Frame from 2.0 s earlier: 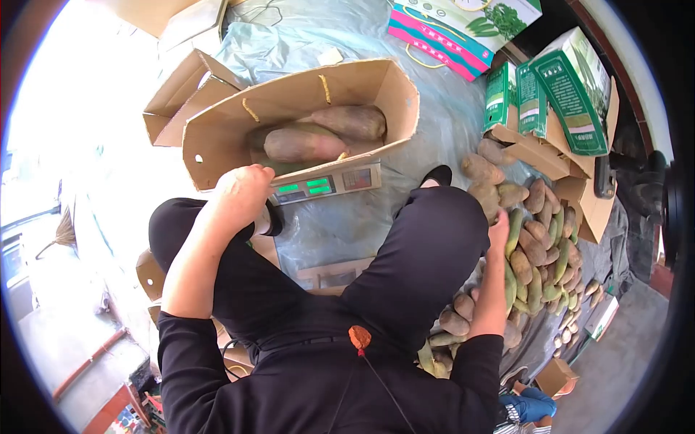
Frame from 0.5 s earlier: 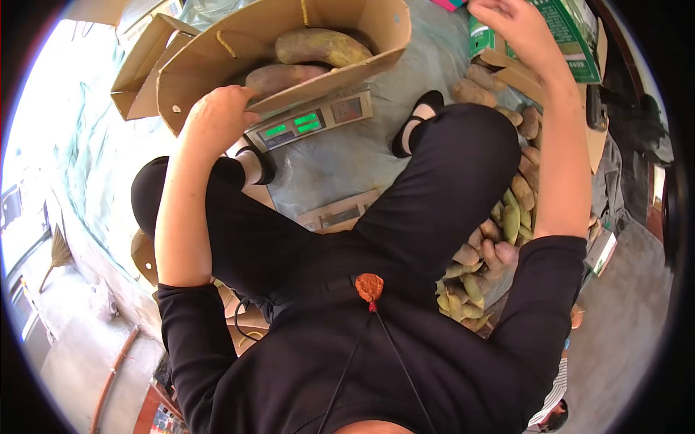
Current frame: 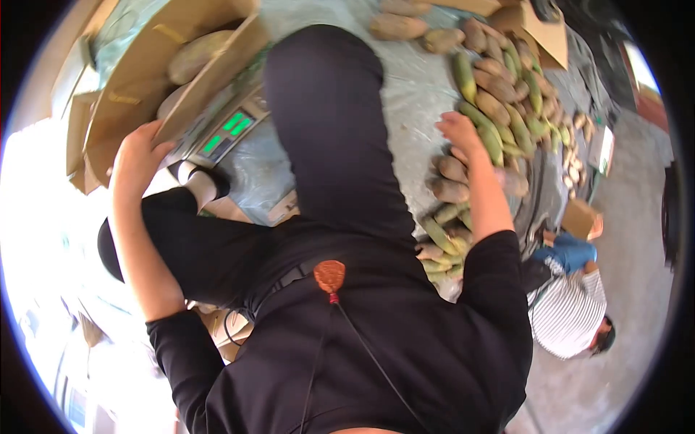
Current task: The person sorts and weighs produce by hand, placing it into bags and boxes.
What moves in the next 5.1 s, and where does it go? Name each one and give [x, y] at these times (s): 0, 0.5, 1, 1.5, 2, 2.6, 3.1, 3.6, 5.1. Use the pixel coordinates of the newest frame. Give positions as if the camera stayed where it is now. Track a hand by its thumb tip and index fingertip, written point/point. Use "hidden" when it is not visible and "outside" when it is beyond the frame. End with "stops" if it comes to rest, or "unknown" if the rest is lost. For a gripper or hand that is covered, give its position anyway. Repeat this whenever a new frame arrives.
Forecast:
open cardboard box with yellow rope handles: [174, 87] [178, 72] [178, 65] [174, 67] [174, 71] [153, 82] [143, 94] [152, 84] [146, 103]
thick brown radish: [451, 190] [451, 190] [451, 190] [451, 191] [437, 193] [407, 151] outside [138, 129] [140, 120]
left hand: [168, 145]/[164, 123] [169, 141]/[168, 118] [171, 137]/[170, 115] [171, 138]/[164, 120] [173, 138]/[162, 119] [133, 131]/[128, 127] [141, 169]/[131, 159] [139, 167]/[140, 160] [111, 157]/[107, 148]
right hand: [437, 125]/[441, 117] [404, 188]/[408, 187] [396, 174]/[399, 172] [452, 188]/[449, 195] [446, 182]/[439, 190] [409, 171]/[410, 168] outside [130, 139]/[133, 116] outside

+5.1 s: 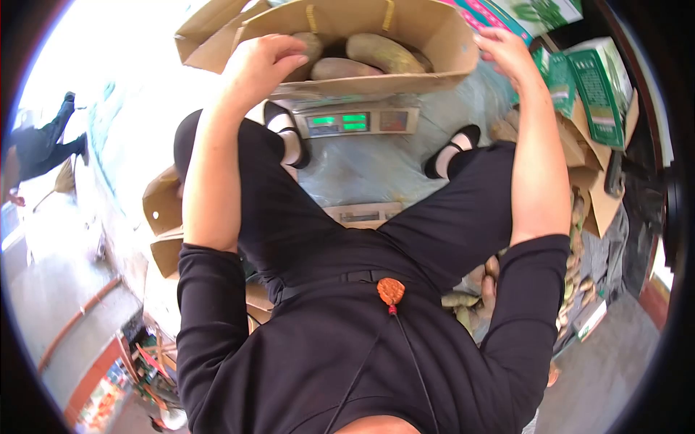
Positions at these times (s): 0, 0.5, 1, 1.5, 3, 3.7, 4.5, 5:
open cardboard box with yellow rope handles: [356, 52] [363, 51] [370, 42] [374, 36] [369, 40] [365, 43] [355, 48] [351, 46]
cardboard box of mostly green radishes: hidden [202, 191] [202, 191] [202, 191] [202, 191] [194, 195] [222, 265] [222, 265]
cardboard box of pink and green radishes: hidden [215, 250] [215, 250] [215, 250] [226, 295] [227, 328] [227, 328] hidden
cardboard box of radishes: hidden [237, 319] [221, 319] [237, 315] [247, 362] [247, 362] [247, 362] hidden
left hand: [300, 58]/[297, 47] [152, 188]/[144, 180] [204, 287]/[191, 296] [236, 329]/[233, 332] [234, 315]/[236, 314] [204, 228]/[209, 221] [203, 256]/[202, 248] [246, 57]/[245, 52]
right hand: [474, 36]/[479, 33] [467, 42]/[469, 38] [466, 47]/[471, 46] [466, 49]/[470, 47] [460, 55]/[465, 53] [463, 55]/[468, 55] [465, 47]/[468, 46] [459, 37]/[461, 33]

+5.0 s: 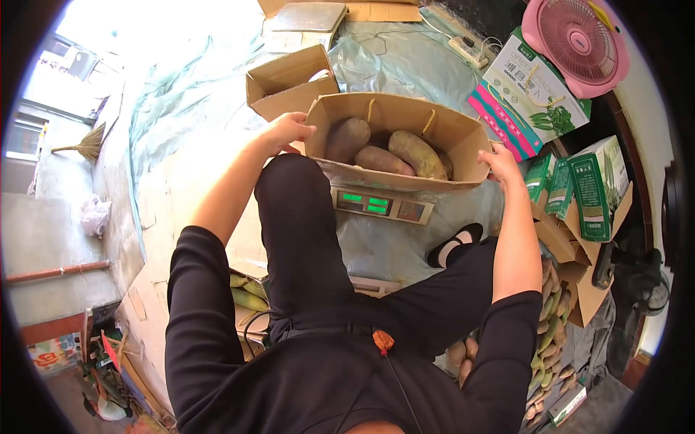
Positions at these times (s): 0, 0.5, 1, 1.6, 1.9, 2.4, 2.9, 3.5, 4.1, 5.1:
open cardboard box with yellow rope handles: [396, 145] [391, 143] [312, 122] [219, 233] [224, 245] [238, 243] hidden hidden hidden hidden
green and white printed carton: [601, 190] [601, 190] [601, 190] [601, 190] [601, 190] [601, 190] [601, 190] [604, 188] [595, 192] [525, 143]
left hand: [315, 129]/[312, 122] [304, 139]/[297, 142] [244, 130]/[236, 130] [170, 230]/[168, 226] [178, 235]/[174, 231] [222, 174]/[220, 165] [427, 153]/[437, 141] [401, 171]/[405, 163] [394, 173]/[396, 164] [367, 172]/[371, 162]
right hand: [479, 152]/[482, 147] [474, 138]/[480, 134] [405, 85]/[416, 81] [246, 236]/[249, 234] [262, 226]/[268, 230] [370, 142]/[365, 129] [575, 207]/[573, 199] [620, 243]/[616, 247] [602, 225]/[598, 224] [541, 210]/[540, 206]

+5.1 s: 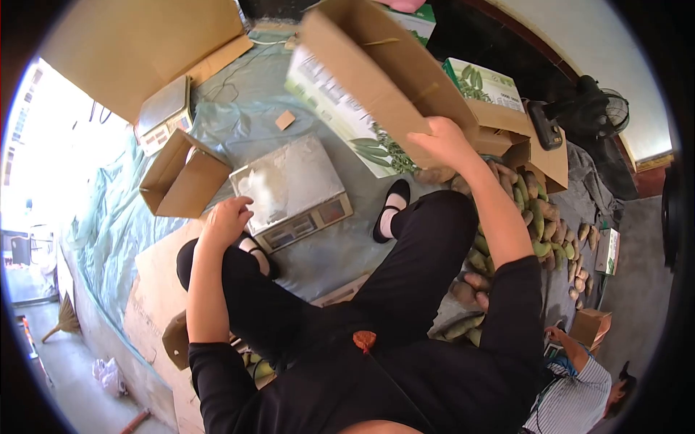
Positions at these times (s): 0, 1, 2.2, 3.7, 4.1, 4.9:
green and white printed carton: [378, 89] [277, 165] [260, 161] [272, 165] [270, 179] [267, 168]
pinkish-brown radish: [466, 294] [466, 294] [466, 294] [440, 164] [296, 144] hidden
left hand: [250, 215]/[250, 205] [252, 207]/[254, 187] [254, 204]/[256, 182] [261, 209]/[261, 198] [257, 212]/[260, 205] [268, 214]/[266, 205]
right hand: [414, 137]/[414, 133] [373, 133]/[369, 122] [441, 293]/[440, 293] [439, 192]/[447, 168] [326, 159]/[314, 135] [294, 153]/[288, 150]

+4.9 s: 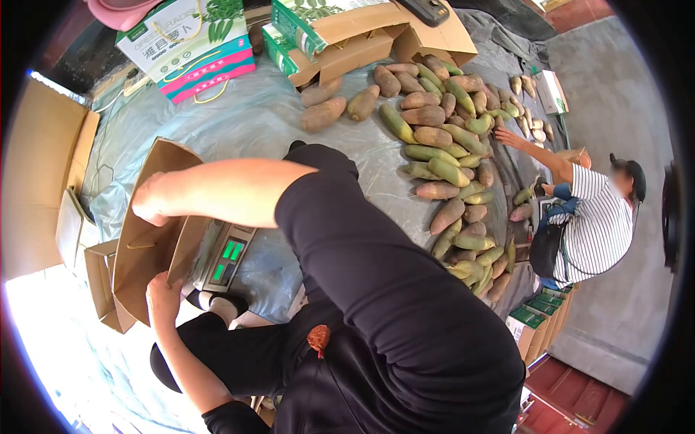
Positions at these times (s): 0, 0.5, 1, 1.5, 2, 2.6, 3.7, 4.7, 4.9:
green and white printed carton: [161, 233] [173, 227] [164, 227] [161, 221] [163, 214] [168, 231] [161, 241] [170, 230] [171, 229]
tapered green radish: [386, 279] [386, 279] [386, 279] [386, 279] [380, 277] [385, 237] [191, 199] stops
right hand: [159, 215]/[155, 214] [293, 104]/[290, 97] [360, 259]/[359, 259] [423, 306]/[421, 304] [398, 288]/[403, 274] [382, 244]/[386, 230] [161, 206]/[142, 191] [379, 290]/[379, 279] [383, 283]/[385, 273]

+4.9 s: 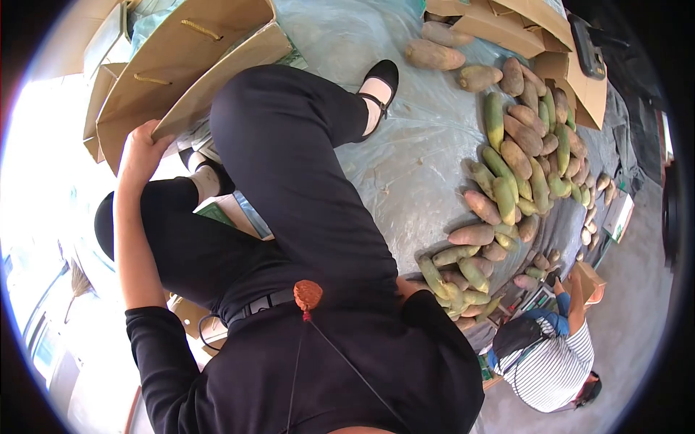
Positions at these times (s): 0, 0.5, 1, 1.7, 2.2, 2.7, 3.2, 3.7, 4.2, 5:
green and white printed carton: [190, 74] [184, 73] [174, 77] [164, 86] [182, 75] [187, 71] [192, 72] [192, 66] [192, 68] [172, 72]
dark green radish: hidden hidden [426, 132] [73, 97] hidden hidden hidden hidden hidden hidden
plump light green radish: [504, 200] [504, 200] [504, 200] [504, 200] [504, 200] [504, 200] [504, 200] [498, 205] [490, 200] [456, 77]
right hand: [374, 249]/[382, 242] [394, 259]/[404, 254] [451, 148]/[479, 128] [126, 82]/[112, 58] [322, 13]/outside [429, 191]/[432, 189] [471, 189]/[482, 180] [497, 199]/[504, 186] [472, 198]/[489, 184] [458, 82]/[482, 55]

